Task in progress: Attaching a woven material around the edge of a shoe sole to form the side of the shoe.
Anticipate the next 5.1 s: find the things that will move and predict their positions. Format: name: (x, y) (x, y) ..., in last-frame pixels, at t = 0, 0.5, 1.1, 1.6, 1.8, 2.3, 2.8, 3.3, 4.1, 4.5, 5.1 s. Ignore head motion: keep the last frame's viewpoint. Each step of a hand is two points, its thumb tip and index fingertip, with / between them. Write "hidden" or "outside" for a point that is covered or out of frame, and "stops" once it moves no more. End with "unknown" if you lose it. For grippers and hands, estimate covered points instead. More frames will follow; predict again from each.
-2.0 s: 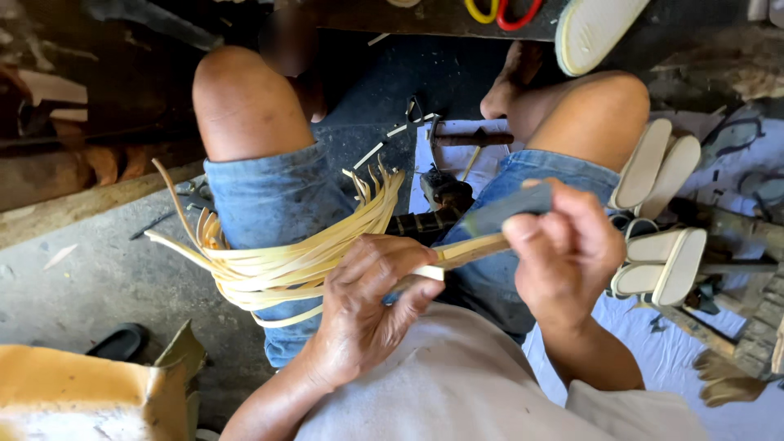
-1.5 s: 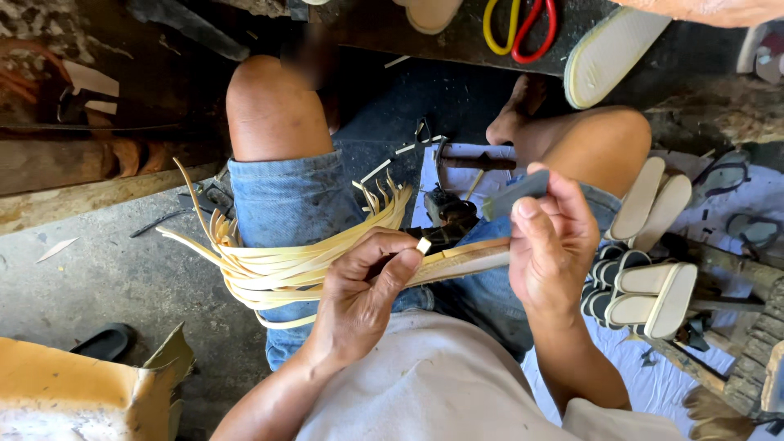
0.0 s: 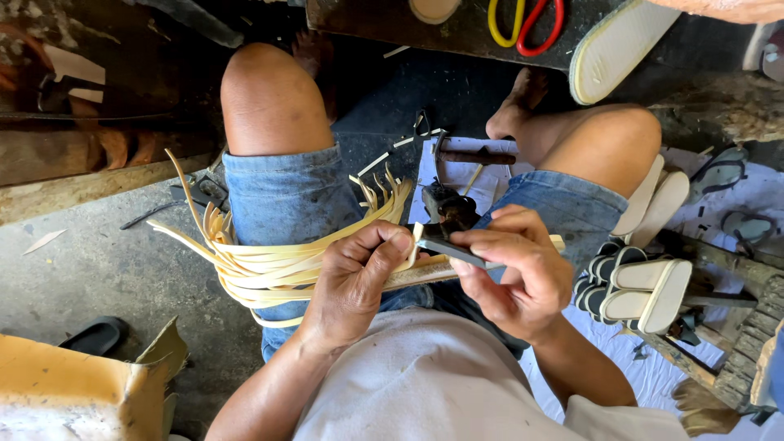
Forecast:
cream shoe sole with edging strip: (443, 268) (448, 265) (506, 255) (443, 229) (451, 232) (402, 285) (407, 297) (410, 288) (408, 279) (405, 277) (403, 274)
flat gray knife blade: (456, 252) (464, 228) (619, 51) hidden hidden hidden hidden hidden hidden hidden hidden
left hand: (406, 234)/(414, 252) (406, 235)/(413, 251) (421, 258)/(409, 236) (357, 221)/(350, 189) (366, 208)/(352, 162) (393, 267)/(379, 179) (395, 277)/(389, 217) (387, 255)/(397, 214) (385, 246)/(394, 210) (385, 243)/(393, 207) (384, 241)/(390, 203)
right hand: (457, 255)/(472, 248) (466, 234)/(483, 226) (633, 52)/(644, 48) (580, 21)/(573, 14) (548, 160)/(501, 154) (442, 330)/(403, 259) (427, 247)/(404, 234) (420, 246)/(406, 225) (412, 236)/(405, 216) (412, 232)/(406, 214) (410, 229)/(406, 213)

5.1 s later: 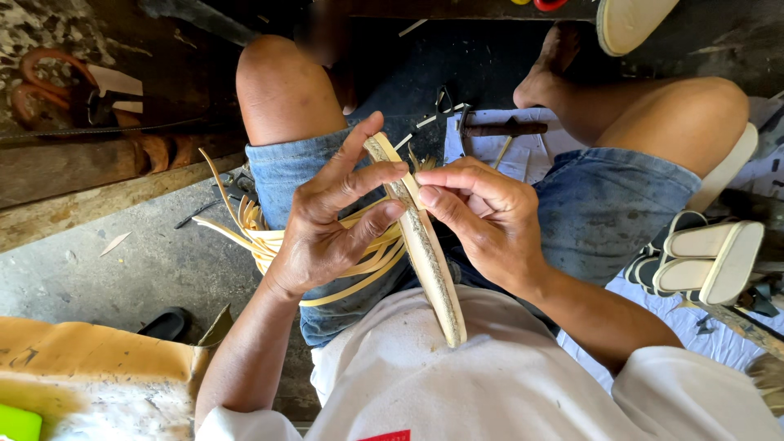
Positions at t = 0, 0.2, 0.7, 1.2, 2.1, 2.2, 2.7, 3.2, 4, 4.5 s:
cream shoe sole with edging strip: (420, 240) (420, 239) (421, 237) (423, 239) (434, 241) (435, 242) (441, 241) (461, 241) (445, 235) (447, 238)
left hand: (399, 209)/(402, 170) (399, 207)/(402, 169) (402, 205)/(405, 168) (405, 211)/(406, 171) (419, 211)/(422, 173) (418, 212)/(422, 174) (424, 213)/(429, 174) (441, 213)/(447, 178) (423, 202)/(431, 167) (426, 206)/(434, 166)
right hand: (425, 195)/(420, 179) (424, 194)/(419, 181) (426, 193)/(419, 181) (431, 197)/(421, 183) (443, 198)/(442, 187) (448, 202)/(443, 189) (444, 205)/(446, 172) (473, 200)/(469, 183) (453, 195)/(458, 172) (453, 198)/(456, 180)

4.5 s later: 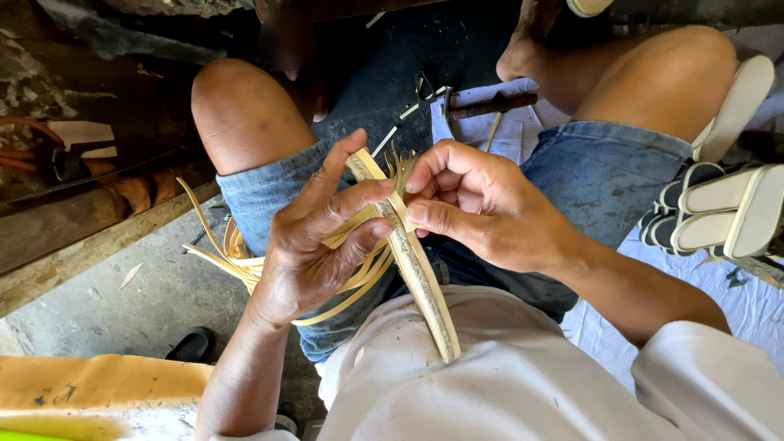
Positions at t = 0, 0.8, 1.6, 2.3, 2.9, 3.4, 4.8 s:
cream shoe sole with edging strip: (410, 257) (400, 253) (385, 261) (400, 248) (391, 243) (386, 243) (407, 233)
left hand: (384, 228)/(385, 185) (370, 221)/(370, 175) (359, 241)/(323, 184) (375, 267)/(362, 240) (360, 264)/(366, 232) (359, 264)/(369, 235) (368, 247)/(370, 241)
right hand: (412, 214)/(415, 194) (395, 212)/(401, 197) (389, 289)/(401, 193) (404, 253)/(394, 250) (401, 250)/(388, 249) (394, 256)/(380, 229) (390, 244)/(374, 228)

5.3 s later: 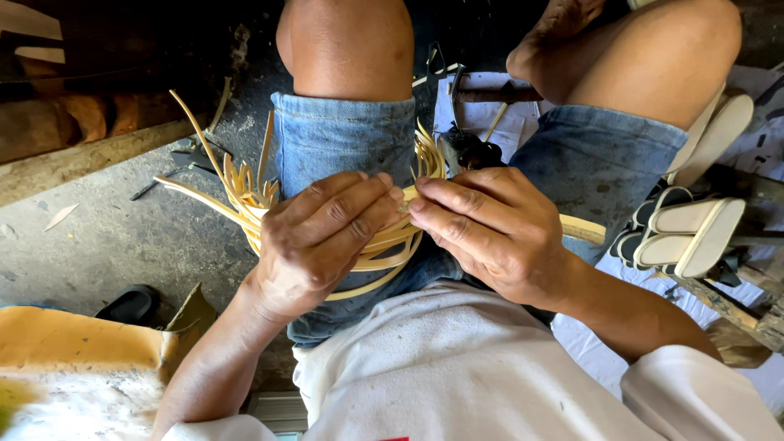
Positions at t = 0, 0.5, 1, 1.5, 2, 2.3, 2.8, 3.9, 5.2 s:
cream shoe sole with edging strip: (441, 211) (423, 216) (425, 214) (425, 217) (425, 216) (428, 219) (453, 204) (427, 237) (574, 217)
left hand: (386, 221)/(396, 199) (384, 225)/(395, 207) (389, 224)/(395, 204) (396, 239)/(388, 198) (397, 238)/(384, 207) (387, 242)/(384, 222) (408, 235)/(398, 207) (413, 226)/(351, 137) (576, 239)/(594, 186)
right hand: (423, 223)/(415, 210) (414, 226)/(408, 194) (416, 224)/(413, 194) (418, 242)/(414, 218) (414, 236)/(415, 210) (414, 243)/(432, 200) (428, 228)/(426, 206) (431, 249)/(445, 183) (583, 219)/(590, 175)

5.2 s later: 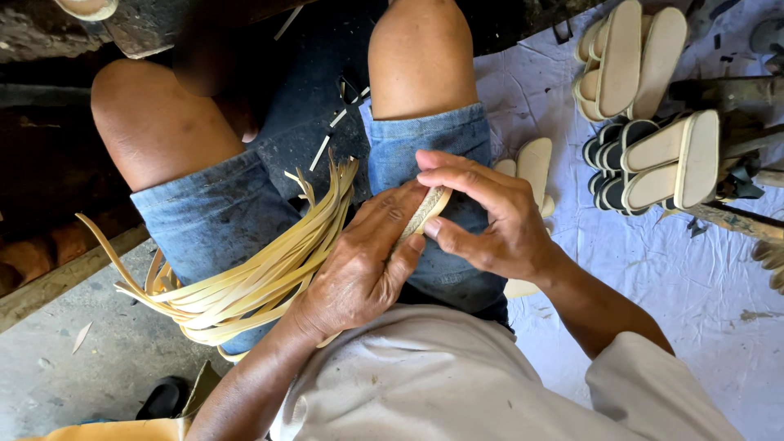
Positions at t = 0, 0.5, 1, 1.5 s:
cream shoe sole with edging strip: (416, 223) (375, 224) (302, 234) (239, 246)
left hand: (420, 245)/(426, 187) (398, 231)/(360, 157) (246, 296)/(241, 275) (230, 282)/(215, 250)
right hand: (428, 222)/(420, 178) (415, 271)/(437, 176) (372, 241)/(320, 219) (254, 259)/(238, 244)

